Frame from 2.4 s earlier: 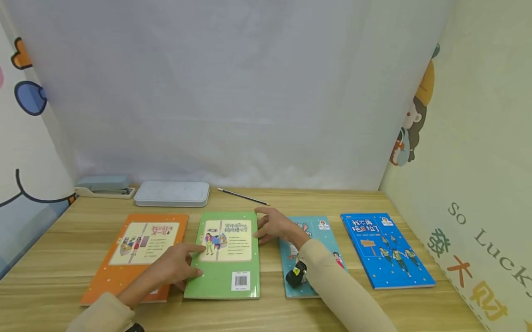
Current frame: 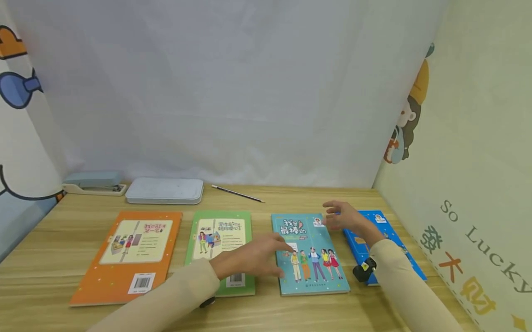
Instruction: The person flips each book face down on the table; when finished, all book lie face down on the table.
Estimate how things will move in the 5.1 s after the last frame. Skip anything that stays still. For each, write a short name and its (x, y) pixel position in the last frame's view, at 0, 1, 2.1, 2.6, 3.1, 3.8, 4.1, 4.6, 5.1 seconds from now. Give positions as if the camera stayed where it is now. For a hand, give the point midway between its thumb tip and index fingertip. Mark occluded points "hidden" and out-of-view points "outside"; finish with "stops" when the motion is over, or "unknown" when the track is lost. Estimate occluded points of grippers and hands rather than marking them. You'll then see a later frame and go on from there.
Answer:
teal paperback book: (308, 252) (308, 252) (308, 252) (309, 250) (309, 249) (311, 243) (312, 238) (311, 229) (309, 218)
left hand: (284, 258) (292, 274) (291, 276) (289, 277) (289, 276) (286, 269) (286, 263) (291, 253) (308, 247)
right hand: (316, 210) (310, 206) (312, 210) (311, 211) (313, 209) (316, 202) (319, 196) (322, 186) (325, 178)

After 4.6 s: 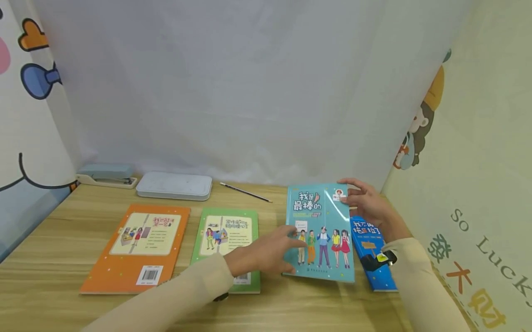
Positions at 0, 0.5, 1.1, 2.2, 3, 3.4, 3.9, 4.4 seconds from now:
teal paperback book: (318, 231) (317, 220) (315, 214) (318, 205) (321, 203) (318, 203) (318, 197) (323, 196)
left hand: (297, 254) (314, 248) (337, 250) (315, 221) (309, 215) (302, 207) (299, 198) (304, 194)
right hand: (330, 189) (334, 181) (337, 179) (336, 179) (333, 180) (331, 174) (334, 173) (330, 177)

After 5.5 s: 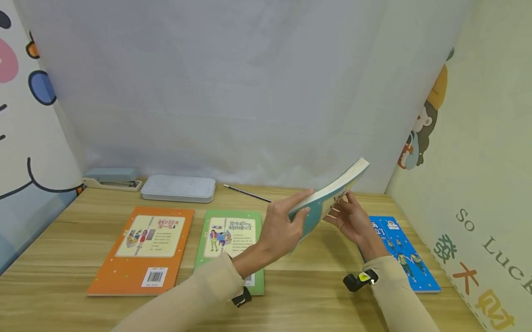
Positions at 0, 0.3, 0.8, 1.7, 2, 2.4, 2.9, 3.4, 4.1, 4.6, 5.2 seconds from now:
teal paperback book: (324, 200) (325, 200) (325, 203) (315, 212) (313, 215) (312, 218) (310, 223) (312, 232) (312, 246) (312, 251) (309, 252)
left hand: (307, 197) (309, 201) (307, 206) (300, 207) (297, 207) (292, 204) (287, 208) (288, 218) (287, 242) (287, 248) (287, 247)
right hand: (329, 189) (329, 194) (332, 193) (330, 195) (332, 193) (337, 191) (331, 204) (330, 207) (322, 216) (319, 222) (317, 225)

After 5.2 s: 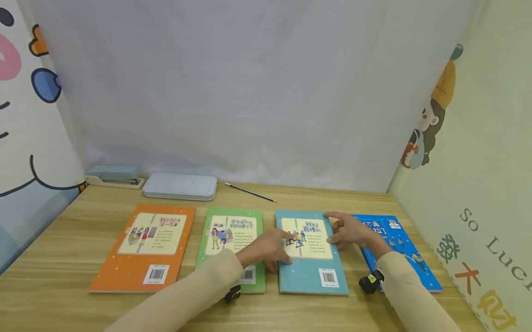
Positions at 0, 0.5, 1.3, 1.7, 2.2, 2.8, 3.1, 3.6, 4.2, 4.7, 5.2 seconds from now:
left hand: (288, 245) (290, 246) (301, 237) (329, 238) (351, 245) (373, 263) (378, 268) (376, 269) stops
right hand: (318, 224) (320, 224) (342, 217) (359, 218) (381, 222) (386, 219) (381, 218) (377, 216) (375, 213) (381, 207) (382, 210)

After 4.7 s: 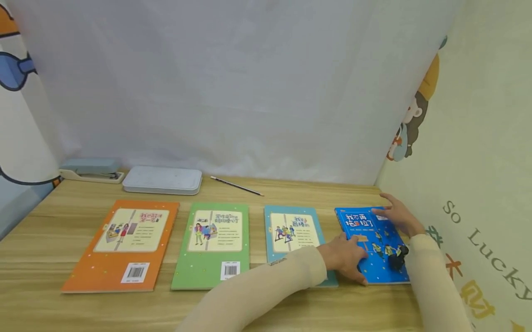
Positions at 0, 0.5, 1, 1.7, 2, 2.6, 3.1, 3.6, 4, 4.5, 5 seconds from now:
bright blue paperback book: (377, 243) (377, 242) (380, 241) (385, 233) (387, 228) (383, 219) (379, 208) (375, 205) (373, 200) (374, 198) (381, 196)
left hand: (360, 264) (361, 264) (360, 264) (359, 262) (362, 255) (360, 235) (373, 220) (384, 220) (387, 222) (377, 214) (365, 208)
right hand: (368, 200) (369, 204) (371, 200) (376, 190) (380, 183) (389, 172) (394, 164) (391, 164) stops

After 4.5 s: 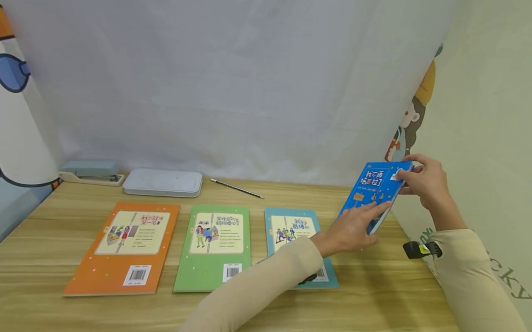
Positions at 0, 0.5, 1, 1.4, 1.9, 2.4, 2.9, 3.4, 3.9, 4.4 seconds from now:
bright blue paperback book: (373, 200) (380, 199) (375, 206) (372, 205) (371, 204) (373, 204) (373, 209) (371, 218) (373, 231) (372, 238)
left hand: (376, 217) (365, 210) (359, 206) (355, 200) (350, 198) (353, 198) (351, 198) (346, 209) (342, 227) (342, 236)
right hand: (389, 166) (387, 167) (381, 163) (385, 159) (383, 169) (383, 176) (383, 182) (384, 190) (377, 201) (373, 209)

